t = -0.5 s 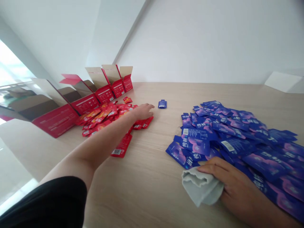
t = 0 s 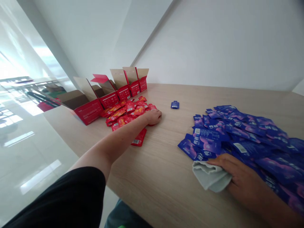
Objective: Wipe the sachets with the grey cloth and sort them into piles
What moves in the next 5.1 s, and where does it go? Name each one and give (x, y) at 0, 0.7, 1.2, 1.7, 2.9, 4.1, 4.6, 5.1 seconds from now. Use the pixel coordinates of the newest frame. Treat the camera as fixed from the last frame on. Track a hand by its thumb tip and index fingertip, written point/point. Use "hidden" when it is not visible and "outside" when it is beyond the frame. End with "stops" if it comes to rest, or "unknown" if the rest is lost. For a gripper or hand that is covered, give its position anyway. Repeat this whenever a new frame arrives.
grey cloth: (211, 176) (211, 178) (216, 172) (212, 192) (202, 184) (204, 181) (192, 200) (200, 206)
purple sachet: (190, 149) (190, 149) (190, 149) (196, 152) (187, 183) (190, 183) (187, 179) (191, 179)
left hand: (160, 119)/(161, 117) (154, 144)/(158, 133) (178, 136)/(181, 132) (196, 155)/(197, 146) (189, 171)/(190, 175) (197, 168)/(195, 170) (198, 169)/(196, 172) (198, 168)/(195, 169)
right hand: (217, 173)/(206, 164) (219, 175)/(207, 166) (225, 171)/(214, 162) (219, 186)/(210, 179) (208, 179)/(203, 175) (207, 181)/(199, 175) (199, 194)/(191, 189) (203, 199)/(198, 197)

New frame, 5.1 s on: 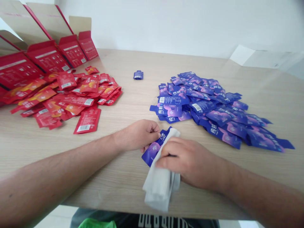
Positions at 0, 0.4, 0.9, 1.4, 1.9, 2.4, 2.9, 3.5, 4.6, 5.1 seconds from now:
grey cloth: (162, 174) (165, 163) (156, 160) (154, 166) (165, 154) (162, 158) (167, 148) (155, 166) (161, 160) (188, 132)
purple sachet: (156, 149) (154, 151) (157, 147) (157, 147) (154, 151) (156, 145) (155, 153) (153, 148) (153, 145) (157, 128)
left hand: (161, 137)/(159, 140) (161, 137)/(158, 139) (162, 137)/(159, 140) (162, 137)/(159, 141) (161, 140)/(159, 143) (161, 139)/(159, 142) (163, 139)/(159, 141) (162, 139)/(159, 141) (162, 134)/(158, 136) (149, 127)/(149, 130)
right hand: (165, 166)/(160, 165) (167, 159)/(162, 158) (162, 155)/(155, 150) (160, 160)/(152, 156) (169, 149)/(163, 147) (166, 156)/(161, 153) (170, 144)/(163, 140) (164, 154)/(156, 150) (166, 155)/(160, 152) (187, 127)/(183, 120)

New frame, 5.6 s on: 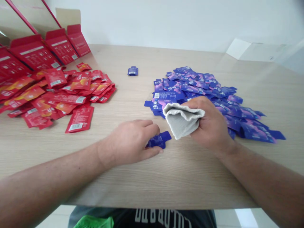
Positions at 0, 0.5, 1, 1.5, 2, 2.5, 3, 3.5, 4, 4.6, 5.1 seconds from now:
grey cloth: (182, 120) (178, 124) (164, 140) (156, 148) (145, 163) (148, 165) (149, 157) (150, 169) (159, 142) (159, 144) (160, 140)
purple sachet: (154, 141) (149, 145) (150, 149) (149, 144) (149, 143) (149, 143) (150, 141) (149, 142) (152, 147) (152, 151) (153, 151)
left hand: (158, 150)/(156, 137) (155, 144)/(150, 133) (151, 135)/(150, 139) (153, 137)/(152, 139) (154, 137)/(153, 140) (154, 136)/(153, 140) (154, 137)/(153, 139) (153, 136)/(153, 141) (152, 138)/(153, 140) (152, 141)/(152, 143) (152, 141)/(153, 143)
right hand: (183, 117)/(180, 111) (179, 120)/(175, 114) (169, 132)/(162, 128) (159, 146)/(153, 143) (154, 157)/(147, 154) (152, 163)/(145, 161) (152, 157)/(145, 155) (152, 171)/(146, 170) (163, 142)/(155, 140) (163, 142)/(157, 139) (164, 138)/(157, 137)

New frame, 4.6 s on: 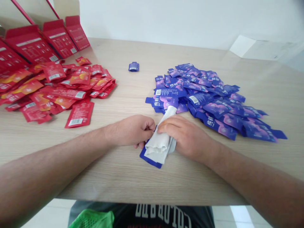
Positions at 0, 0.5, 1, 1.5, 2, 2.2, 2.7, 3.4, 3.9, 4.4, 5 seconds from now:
grey cloth: (160, 141) (162, 137) (160, 140) (161, 140) (153, 149) (148, 157) (150, 149) (161, 136) (160, 137) (160, 140) (159, 147)
purple sachet: (153, 148) (154, 148) (154, 148) (154, 148) (153, 137) (151, 136) (153, 133) (155, 144) (155, 146) (153, 144) (153, 131)
left hand: (153, 137)/(153, 140) (153, 138)/(154, 140) (154, 137)/(154, 140) (154, 138)/(155, 140) (155, 132)/(154, 133) (155, 132)/(154, 133) (154, 131)/(154, 133) (156, 134)/(154, 136) (155, 136)/(155, 138) (154, 133)/(154, 134) (155, 123)/(152, 125)
right hand: (164, 139)/(158, 135) (166, 135)/(158, 133) (164, 137)/(157, 135) (165, 136)/(158, 134) (158, 147)/(150, 144) (155, 153)/(148, 151) (155, 148)/(146, 143) (164, 134)/(157, 132) (164, 135)/(156, 133) (166, 136)/(159, 133) (164, 144)/(158, 142)

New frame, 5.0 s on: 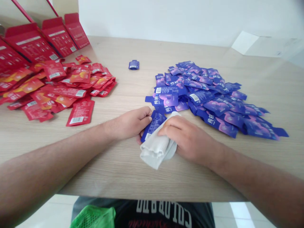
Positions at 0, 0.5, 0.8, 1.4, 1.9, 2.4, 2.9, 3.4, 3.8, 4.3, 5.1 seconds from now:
grey cloth: (159, 145) (156, 144) (161, 134) (163, 132) (160, 141) (160, 141) (159, 143) (160, 141) (160, 140) (162, 168) (148, 150)
purple sachet: (153, 129) (153, 126) (154, 138) (152, 121) (114, 61) (125, 64) stops
purple sachet: (163, 100) (163, 100) (163, 100) (163, 100) (163, 100) (163, 100) (163, 100) (163, 100) (159, 102) (149, 118) (153, 126)
left hand: (155, 121)/(152, 123) (154, 121)/(152, 123) (158, 126)/(155, 129) (153, 114)/(149, 118) (116, 56)/(113, 59) (119, 54)/(117, 54) (159, 92)/(160, 92) (170, 105)/(169, 90) (167, 92)/(163, 93) (155, 110)/(149, 114) (156, 125)/(153, 129)
right hand: (164, 142)/(158, 139) (161, 142)/(155, 139) (165, 134)/(158, 130) (171, 129)/(163, 125) (167, 135)/(161, 128) (168, 134)/(161, 128) (169, 136)/(162, 131) (170, 134)/(163, 129) (171, 133)/(164, 128) (172, 151)/(163, 147) (156, 146)/(148, 142)

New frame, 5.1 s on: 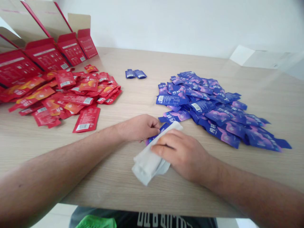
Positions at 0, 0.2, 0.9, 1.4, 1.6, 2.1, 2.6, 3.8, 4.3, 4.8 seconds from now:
grey cloth: (153, 159) (161, 148) (154, 162) (163, 143) (156, 162) (164, 142) (159, 153) (158, 151) (154, 157) (167, 160)
purple sachet: (157, 134) (158, 134) (154, 140) (157, 141) (154, 140) (156, 142) (155, 138) (156, 136) (156, 134) (156, 141)
right hand: (160, 155)/(153, 151) (165, 148)/(158, 143) (159, 159)/(153, 155) (165, 144)/(160, 139) (161, 158)/(155, 154) (167, 143)/(161, 139) (165, 147)/(160, 144) (160, 150)/(154, 146) (158, 156)/(153, 153) (169, 152)/(170, 152)

